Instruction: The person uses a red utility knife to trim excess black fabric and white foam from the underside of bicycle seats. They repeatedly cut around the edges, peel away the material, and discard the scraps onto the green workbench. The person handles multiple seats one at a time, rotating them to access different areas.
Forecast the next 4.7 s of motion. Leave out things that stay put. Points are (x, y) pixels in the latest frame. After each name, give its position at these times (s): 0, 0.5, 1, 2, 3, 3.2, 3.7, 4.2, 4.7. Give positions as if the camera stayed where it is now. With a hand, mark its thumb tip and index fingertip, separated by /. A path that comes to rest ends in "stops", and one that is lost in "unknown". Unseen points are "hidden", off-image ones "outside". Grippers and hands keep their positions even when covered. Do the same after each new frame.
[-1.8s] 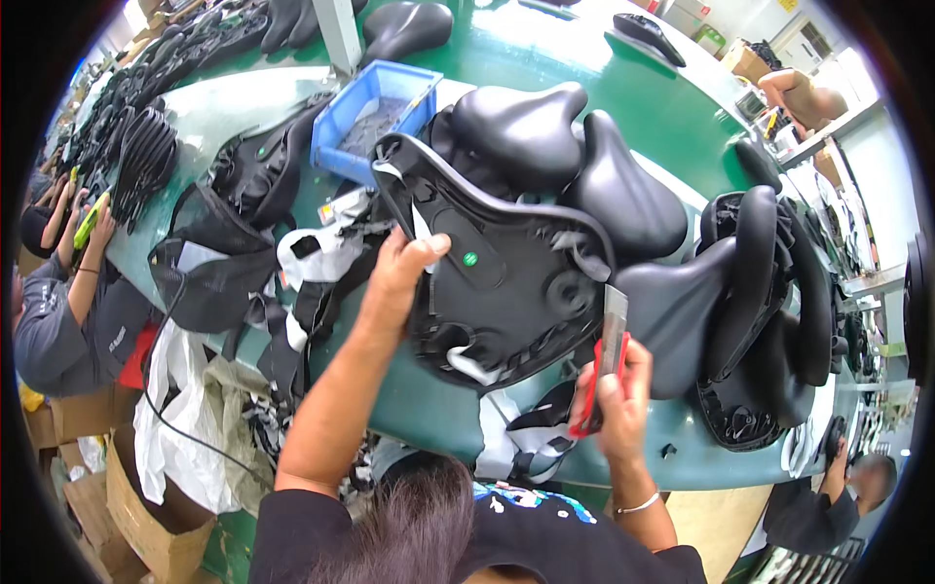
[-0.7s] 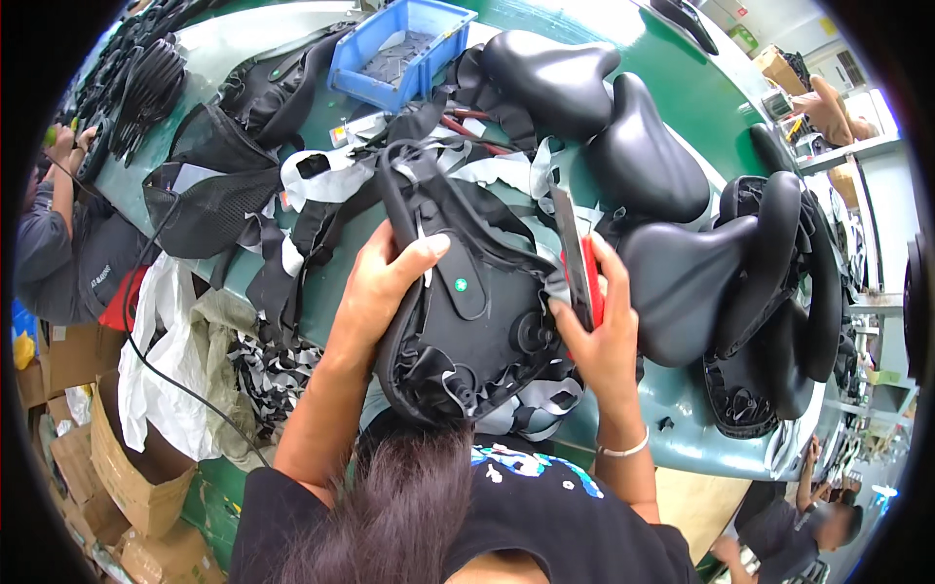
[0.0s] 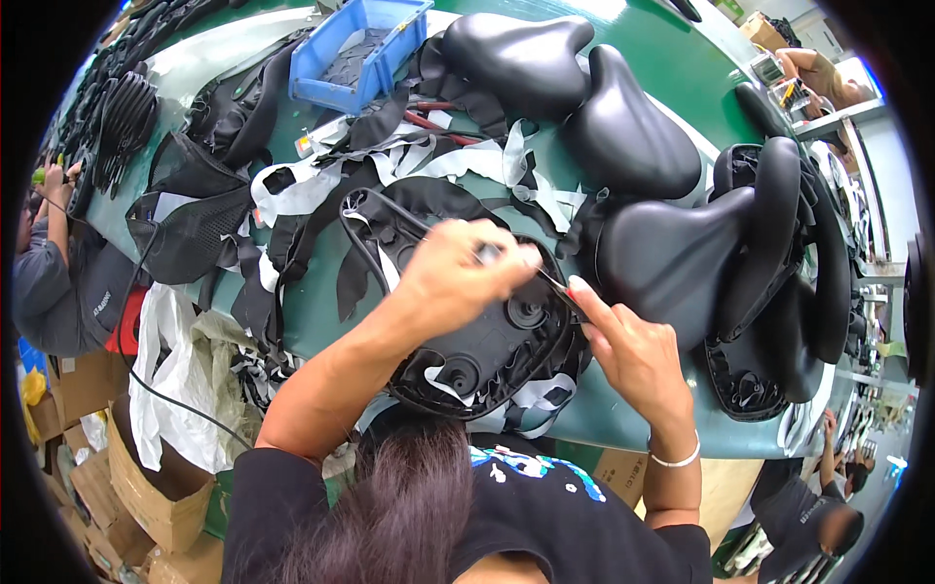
red utility knife: (570, 296) (567, 285) (556, 308) (586, 318) (653, 267) (797, 197) (582, 87) (497, 374) (599, 302)
black bicycle seat with green sticker: (465, 314) (432, 299) (405, 299) (460, 346) (482, 326) (480, 19) outside stops
black bicycle seat: (517, 61) (517, 61) (517, 61) (517, 61) (517, 61) (517, 61) (520, 36) (492, 267) (481, 275)
left hand: (532, 257)/(520, 272) (532, 242)/(492, 229) (549, 200)/(545, 216) (105, 174)/(168, 133) (465, 258)/(459, 250) (392, 49)/(413, 70) (539, 341)/(500, 337) (460, 218)/(461, 195) (489, 208)/(487, 191)
right hand: (596, 337)/(582, 283) (583, 319)/(579, 264) (576, 342)/(573, 287) (623, 352)/(597, 300) (625, 279)/(636, 258) (772, 163)/(790, 142) (572, 60)/(588, 54) (486, 395)/(491, 355) (615, 329)/(586, 285)

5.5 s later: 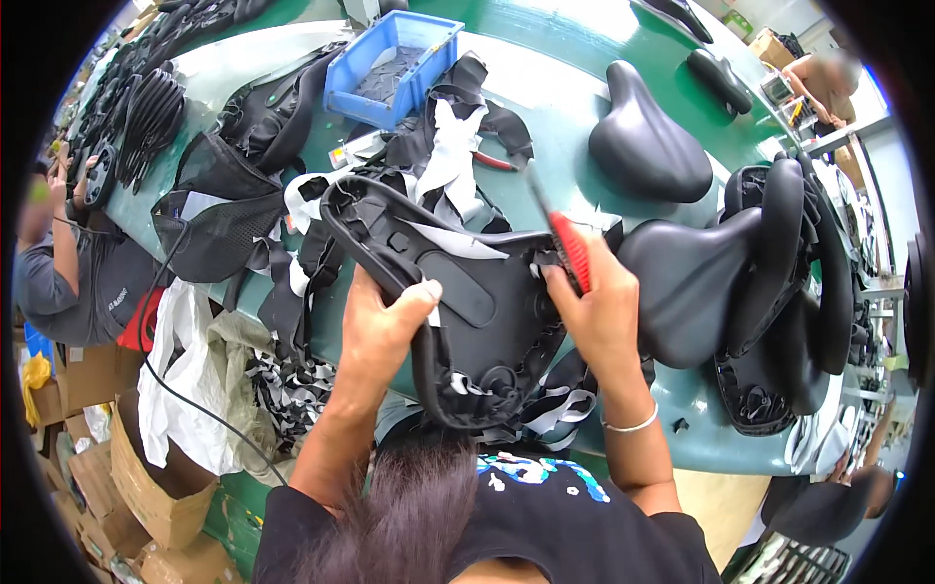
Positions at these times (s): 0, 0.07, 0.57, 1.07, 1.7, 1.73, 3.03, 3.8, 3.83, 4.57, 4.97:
red utility knife: (565, 241) (622, 227) (644, 283) (590, 375) (582, 284) (583, 291) (582, 317) (603, 302) (607, 299) (606, 373) (777, 109)
black bicycle seat: (456, 307) (464, 308) (493, 317) (498, 314) (476, 312) (477, 312) (474, 259) (502, 339) (502, 339) (474, 342) (510, 139)
left hand: (429, 287)/(408, 259) (421, 277)/(389, 248) (542, 297)/(520, 295) (492, 230)/(508, 250) (462, 218)/(458, 231) (456, 212)/(453, 225) (473, 114)/(487, 145) (501, 249)/(485, 226) (513, 251)/(500, 231) (378, 180)/(358, 158) (458, 93)/(480, 124)
right hand: (558, 266)/(572, 226) (589, 260)/(595, 226) (634, 306)/(644, 258) (599, 408)/(604, 354) (608, 312)/(584, 265) (607, 325)/(587, 277) (598, 350)/(593, 296) (633, 332)/(609, 286) (630, 323)/(605, 278) (559, 411)/(603, 349) (727, 110)/(746, 93)

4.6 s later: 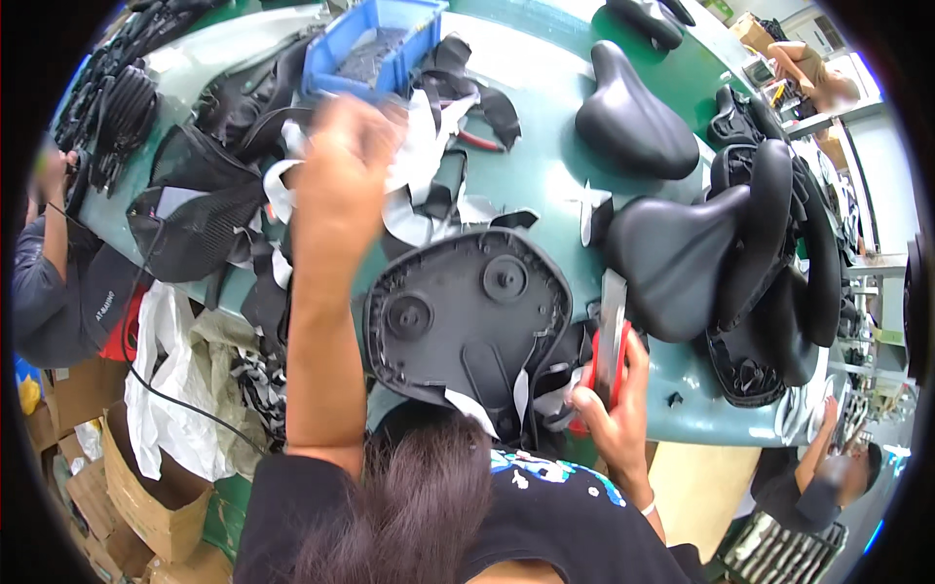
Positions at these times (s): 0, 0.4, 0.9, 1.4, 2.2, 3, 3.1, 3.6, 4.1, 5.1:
red utility knife: (605, 350) (772, 94) (667, 37) (661, 25) (501, 291) (579, 345) (582, 374) (656, 234) (574, 302) (598, 251)
black bicycle seat: (467, 324) (502, 114) outside outside outside hidden hidden hidden hidden hidden
black bicycle seat: (643, 20) (643, 20) (640, 14) (623, 3) (506, 166) (485, 281) (481, 291) (491, 298) (482, 297) (516, 315)
left hand: (367, 156)/(345, 133) (449, 67)/(470, 99) (562, 168)/(553, 165) (565, 169)/(556, 167) (479, 86)/(513, 116) (470, 210)/(460, 213) (450, 226)/(442, 224) (482, 282)/(462, 220) (557, 235)/(536, 255) (354, 158)/(421, 232)
right hand: (559, 391)/(599, 326) (724, 92)/(741, 76) (643, 18)/(652, 23) (650, 6)/(652, 14) (571, 252)/(543, 241) (578, 387)/(594, 336) (580, 402)/(598, 351) (623, 259)/(639, 223) (588, 345)/(591, 294) (631, 283)/(598, 243)

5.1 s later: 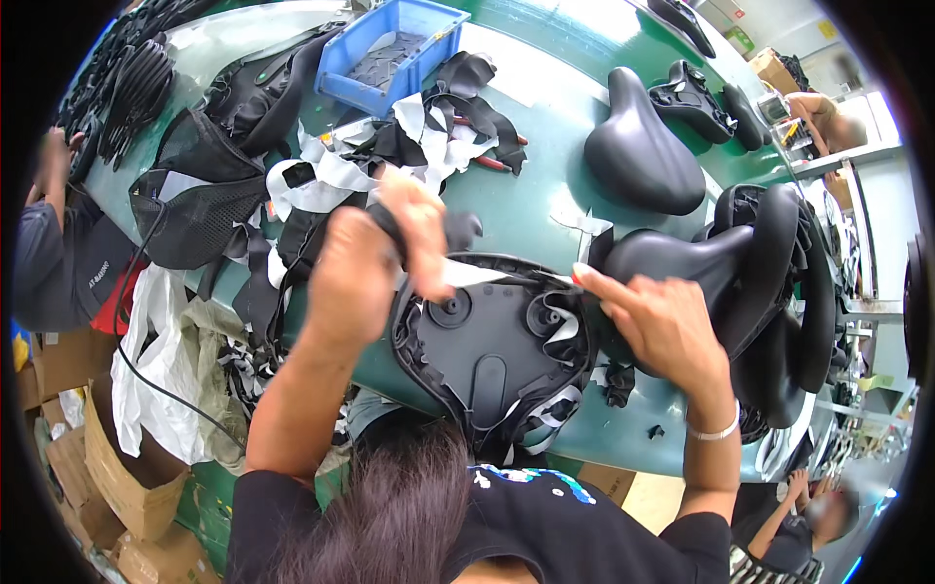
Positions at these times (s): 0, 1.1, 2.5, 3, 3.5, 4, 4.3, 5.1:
red utility knife: (587, 280) (707, 299) (609, 264) (581, 295) (548, 389) (627, 267) (581, 339) (557, 321)
black bicycle seat: (492, 350) (488, 308) outside hidden hidden hidden hidden hidden
black bicycle seat with green sticker: (691, 102) (691, 102) (491, 127) (466, 265) (454, 301) (460, 329) (453, 328) (456, 262)
left hand: (348, 181)/(409, 258) (493, 212)/(479, 198) (513, 141)/(468, 103) (482, 200)/(484, 190) (426, 246)/(426, 234) (462, 296)/(441, 254) (528, 303)/(503, 311) (464, 115)/(479, 126)
right hand: (617, 314)/(588, 273) (673, 307)/(713, 277) (601, 269)/(598, 240) (604, 322)/(597, 280) (550, 415)/(566, 365) (585, 298)/(613, 243) (584, 360)/(590, 310) (579, 350)/(580, 297)

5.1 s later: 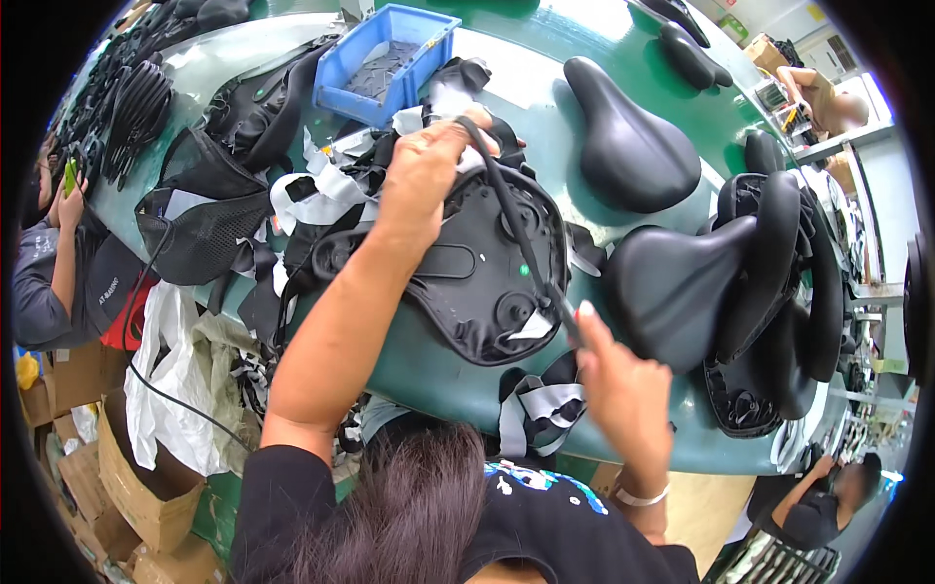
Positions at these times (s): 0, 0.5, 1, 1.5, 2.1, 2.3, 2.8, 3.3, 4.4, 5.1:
red utility knife: (571, 324) (611, 312) (628, 325) (590, 364) (603, 284) (521, 351) (618, 313) (714, 428) (389, 137) (546, 181)
black bicycle seat with green sticker: (470, 266) (512, 344) (518, 354) (529, 308) (492, 301) (489, 280) (498, 290) (503, 205) outside outside
red-handled cutting pliers: (495, 156) (495, 156) (495, 156) (495, 156) (495, 156) (495, 156) (495, 156) hidden (477, 152) (643, 343)
pile of black and white fabric scraps: (402, 146) (402, 146) (402, 146) (402, 146) (402, 146) (402, 146) (402, 146) (402, 146) (402, 146) (419, 346)
left hand: (477, 119)/(492, 129) (163, 176)/(225, 231) (453, 367)/(429, 358) (537, 357)/(477, 259) (473, 326)/(433, 253) (460, 301)/(437, 229) (459, 286)/(463, 235) (428, 155)/(459, 144) (407, 174)/(392, 174) (539, 221)/(516, 218)
right hand: (594, 353)/(595, 300) (640, 342)/(615, 297) (649, 348)/(630, 301) (581, 395)/(607, 349) (556, 328)/(593, 260) (518, 414)/(530, 332) (575, 349)/(595, 301) (687, 452)/(702, 416) (492, 167)/(491, 150) (680, 348)/(657, 320)

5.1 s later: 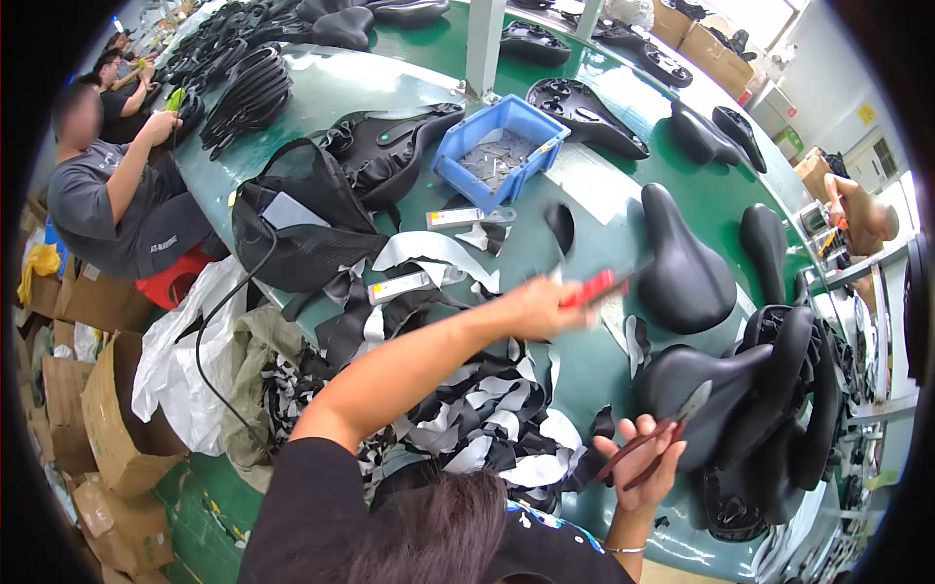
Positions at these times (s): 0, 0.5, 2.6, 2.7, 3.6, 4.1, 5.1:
red utility knife: (599, 289) (365, 302) (448, 274) (459, 257) (741, 243) (743, 267) (628, 430)
black bicycle seat: (704, 136) (704, 136) (704, 136) (704, 136) (656, 99) (717, 177) (532, 384)
black bicycle seat: (763, 248) (763, 248) (763, 248) (763, 248) (723, 201) (720, 243) (724, 247)
red-handled cutting pliers: (653, 438) (580, 389) (563, 213) (566, 221) (589, 259) stops
pile of black and white fabric scraps: (467, 409) (364, 412) (324, 388) stops
left hand: (587, 323)/(567, 316) (376, 337)/(376, 318) (474, 311)/(483, 293) (488, 278)/(499, 256) (654, 96)/(618, 89) (631, 236)/(695, 179) (576, 397)/(553, 385)
right hand: (684, 444)/(669, 419) (561, 403)/(556, 402) (552, 218)/(574, 208) (554, 218)/(572, 204) (723, 242)/(742, 238) (740, 278)/(753, 271) (611, 454)/(646, 416)

